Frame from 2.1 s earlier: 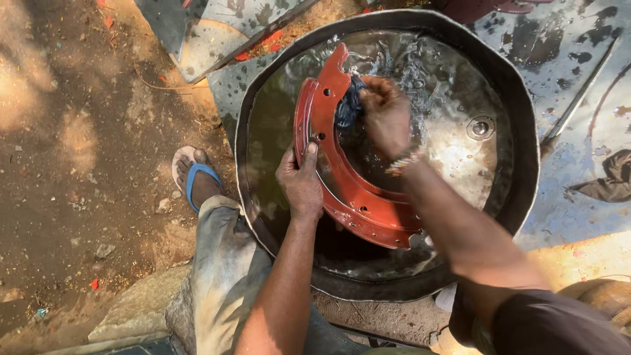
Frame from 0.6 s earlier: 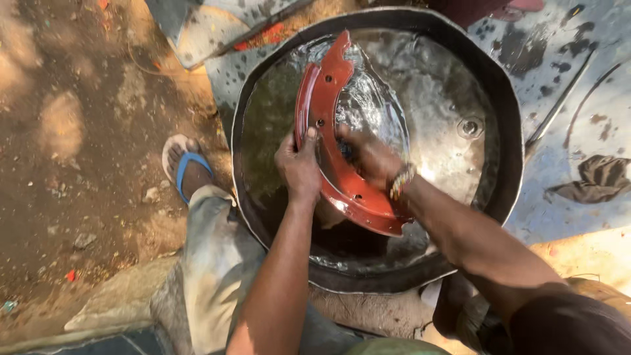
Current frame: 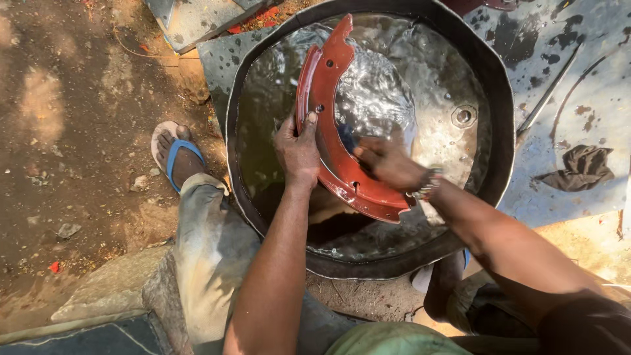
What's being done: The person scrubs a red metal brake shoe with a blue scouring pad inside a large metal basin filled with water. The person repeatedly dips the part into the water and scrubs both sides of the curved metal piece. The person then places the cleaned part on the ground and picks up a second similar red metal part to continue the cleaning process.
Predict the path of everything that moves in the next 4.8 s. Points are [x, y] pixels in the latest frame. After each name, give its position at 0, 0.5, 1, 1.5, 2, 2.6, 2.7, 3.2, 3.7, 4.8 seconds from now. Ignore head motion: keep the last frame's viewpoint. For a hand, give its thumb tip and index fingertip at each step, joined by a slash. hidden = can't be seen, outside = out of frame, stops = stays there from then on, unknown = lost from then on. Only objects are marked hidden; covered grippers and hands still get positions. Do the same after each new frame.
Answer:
red curved metal brake shoe: [326, 136] [310, 117] [307, 117] [308, 113] [309, 126] [314, 129] [316, 129] [315, 136] [319, 128] [324, 128]
blue scouring pad: [348, 140] [332, 125] [370, 116] [329, 129] [338, 161] [350, 174] [352, 168] [372, 206] [402, 153] [358, 154]
left hand: [314, 113]/[313, 111] [302, 143]/[295, 127] [303, 144]/[299, 137] [305, 145]/[299, 136] [307, 154]/[300, 145] [312, 154]/[304, 142] [312, 154]/[305, 142] [314, 159]/[305, 143] [319, 154]/[310, 143] [321, 151]/[308, 130]
right hand: [351, 147]/[360, 162] [350, 133]/[348, 138] [367, 124]/[365, 98] [330, 141]/[324, 132] [337, 162]/[327, 150] [356, 200]/[346, 190] [355, 198]/[344, 187] [379, 214]/[363, 204] [400, 158]/[391, 147] [357, 152]/[354, 156]

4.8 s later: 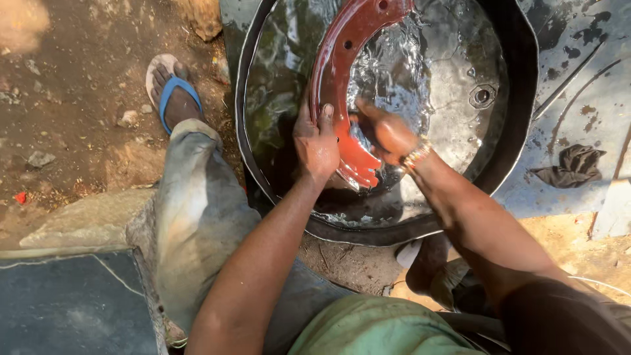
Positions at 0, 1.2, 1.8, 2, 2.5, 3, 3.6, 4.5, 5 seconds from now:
red curved metal brake shoe: [334, 84] [333, 73] [327, 98] [336, 87] [343, 79] [333, 81] [353, 77] [394, 129] [409, 136]
blue scouring pad: [363, 122] [336, 73] [338, 129] [368, 16] [386, 137] [406, 101] [336, 106] [447, 151] [471, 155]
left hand: [328, 108]/[316, 84] [324, 108]/[315, 89] [323, 118]/[318, 99] [328, 117]/[319, 95] [334, 108]/[323, 88] [314, 108]/[324, 102] [322, 109]/[342, 102] [361, 138]/[358, 141] [380, 123]/[356, 110]
right hand: [363, 118]/[357, 125] [335, 90]/[331, 74] [340, 127]/[328, 114] [362, 32]/[361, 25] [404, 142]/[397, 137] [409, 107]/[400, 85] [320, 125]/[344, 118] [427, 156]/[430, 152] [462, 168]/[473, 163]

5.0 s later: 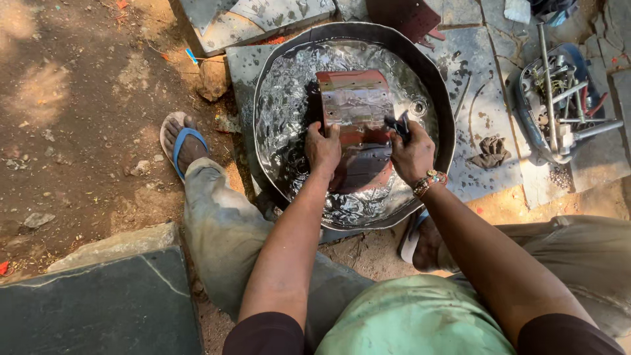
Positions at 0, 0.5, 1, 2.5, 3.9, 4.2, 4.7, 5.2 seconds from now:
red curved metal brake shoe: [357, 126] [348, 117] [330, 128] [322, 103] [315, 108] [315, 113] [311, 113] [313, 108]
blue scouring pad: [397, 124] [336, 101] [317, 122] [312, 80] [330, 82] [293, 81] [321, 80] [286, 93]
left hand: [336, 123]/[317, 123] [336, 117]/[318, 101] [315, 117]/[308, 108] [330, 78]/[315, 66] [322, 78]/[325, 69] [295, 80]/[290, 77] [332, 84]/[328, 70] [284, 96]/[274, 81]
right hand: [395, 133]/[400, 131] [344, 138]/[343, 103] [353, 114]/[356, 128] [342, 96]/[350, 97] [335, 100]/[345, 89] [330, 102]/[343, 96] [317, 110]/[345, 86] [313, 113]/[345, 85]

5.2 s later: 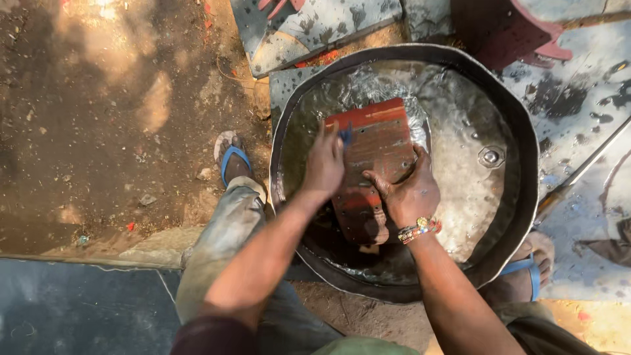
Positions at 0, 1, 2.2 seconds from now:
blue scouring pad: [345, 136] [377, 163] [451, 145]
left hand: [341, 141]/[335, 120] [355, 191]/[329, 157] [366, 176]/[347, 166]
right hand: [364, 173]/[416, 145] [385, 171]/[392, 150] [435, 147]/[438, 138]

